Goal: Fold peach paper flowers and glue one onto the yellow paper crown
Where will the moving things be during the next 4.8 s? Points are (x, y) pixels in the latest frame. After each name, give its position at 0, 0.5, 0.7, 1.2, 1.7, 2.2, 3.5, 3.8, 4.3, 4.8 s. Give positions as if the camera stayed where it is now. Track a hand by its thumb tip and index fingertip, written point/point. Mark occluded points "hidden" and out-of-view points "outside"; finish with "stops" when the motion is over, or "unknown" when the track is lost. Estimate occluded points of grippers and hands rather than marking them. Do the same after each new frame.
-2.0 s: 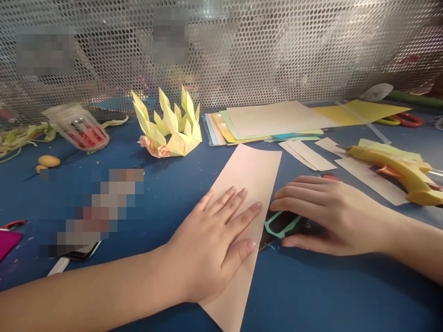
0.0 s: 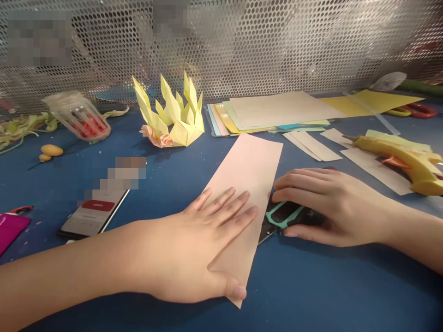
black and teal utility knife: (294, 210) (293, 219) (292, 219) (292, 223) (291, 227) (290, 232) (287, 246) (289, 250) (370, 120) (346, 137)
left hand: (252, 287)/(262, 211) (252, 290)/(258, 207) (250, 296)/(254, 206) (243, 297)/(252, 204) (245, 298)/(251, 203) (244, 300)/(251, 202) (249, 299)/(250, 202) (245, 297)/(250, 202) (251, 302)/(248, 201) (248, 288)/(250, 202)
right hand: (281, 228)/(274, 204) (275, 241)/(267, 214) (276, 241)/(268, 216) (275, 241)/(268, 216) (280, 248)/(270, 222) (279, 253)/(268, 226) (278, 267)/(265, 237) (283, 271)/(269, 243) (332, 131)/(349, 123) (344, 118)/(351, 140)

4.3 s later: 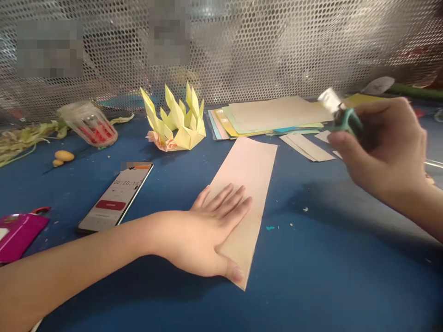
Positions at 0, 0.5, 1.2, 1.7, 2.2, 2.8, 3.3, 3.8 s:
black and teal utility knife: (350, 125) (333, 139) (324, 142) (317, 144) (316, 142) (321, 146) (315, 131) (315, 131)
left hand: (252, 285)/(248, 198) (249, 272)/(249, 199) (245, 263)/(252, 201) (242, 266)/(252, 202) (246, 271)/(252, 201) (221, 251)/(273, 230) (190, 311)/(207, 277) (210, 270)/(204, 244)
right hand: (319, 135)/(334, 127) (331, 122)/(338, 141) (307, 139)/(309, 130) (308, 147)/(312, 144) (311, 149)/(316, 143) (315, 151)/(323, 146) (295, 165)/(286, 159) (235, 277)/(218, 230)

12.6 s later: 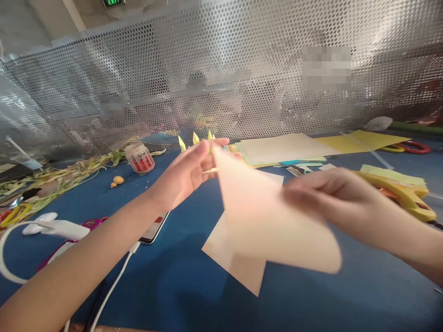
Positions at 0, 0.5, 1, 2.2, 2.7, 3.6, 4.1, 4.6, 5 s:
peach paper strip with diagonal fold: (273, 217) (256, 251) (243, 253) (253, 268) (263, 269) (254, 257) (249, 254) (247, 251) (248, 251)
left hand: (217, 134)/(234, 143) (250, 217)/(253, 213) (250, 200)/(245, 207) (261, 228)/(244, 239) (255, 230)/(243, 240) (248, 220)/(237, 229) (245, 207)/(242, 215) (236, 201)/(236, 211) (235, 200)/(234, 210)
right hand: (277, 187)/(276, 223) (255, 203)/(246, 203) (275, 216)/(252, 220) (247, 222)/(249, 224) (248, 217)/(254, 233) (251, 213)/(264, 230) (253, 208)/(261, 222) (262, 198)/(266, 219) (266, 192)/(273, 222)

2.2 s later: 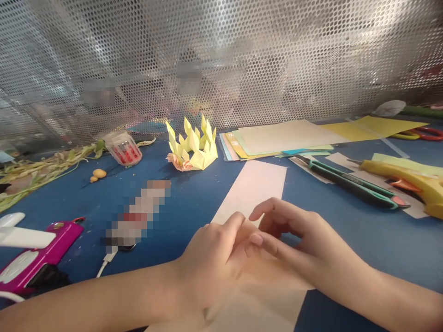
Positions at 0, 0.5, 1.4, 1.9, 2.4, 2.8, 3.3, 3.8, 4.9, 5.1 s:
peach paper strip with diagonal fold: (256, 290) (270, 292) (257, 272) (250, 268) (248, 265) (249, 265) (255, 281) (265, 289) (257, 219) (259, 219)
left hand: (265, 234)/(244, 247) (258, 235)/(242, 249) (249, 221)/(234, 232) (245, 207)/(240, 214) (233, 199)/(234, 210) (233, 198)/(231, 209) (251, 233)/(246, 238) (250, 230)/(238, 253) (197, 193)/(197, 183) (207, 196)/(203, 190)
right hand: (248, 229)/(249, 227) (249, 221)/(257, 239) (253, 215)/(268, 233) (256, 210)/(264, 224) (269, 196)/(271, 221) (275, 188)/(280, 225) (257, 214)/(255, 225) (250, 239)/(254, 250) (280, 186)/(259, 171) (276, 217)/(258, 191)

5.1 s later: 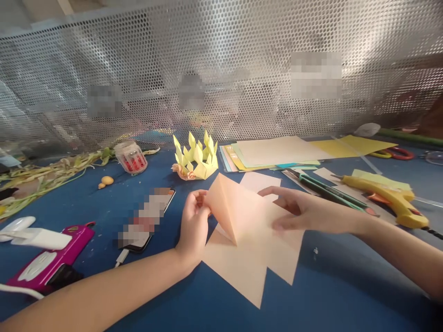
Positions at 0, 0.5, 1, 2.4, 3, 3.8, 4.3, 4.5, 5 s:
black and teal utility knife: (332, 191) (332, 191) (332, 191) (289, 194) (300, 230) (297, 238) (295, 237) (296, 238) (298, 239)
peach paper strip with diagonal fold: (255, 224) (273, 206) (291, 250) (229, 218) (236, 228) (234, 228) (232, 230) stops
left hand: (211, 203)/(208, 198) (252, 256)/(266, 251) (272, 289)/(284, 248) (240, 240)/(257, 230) (245, 244)/(258, 234) (256, 257)/(262, 235) (255, 256)/(261, 235) (255, 257)/(261, 236) (251, 253)/(265, 241)
right hand: (268, 222)/(254, 200) (288, 178)/(269, 184) (278, 191)/(263, 200) (282, 198)/(267, 186) (299, 232)/(272, 220) (292, 244)/(268, 226) (291, 240)/(270, 227) (292, 240)/(273, 229) (292, 245)/(272, 232)

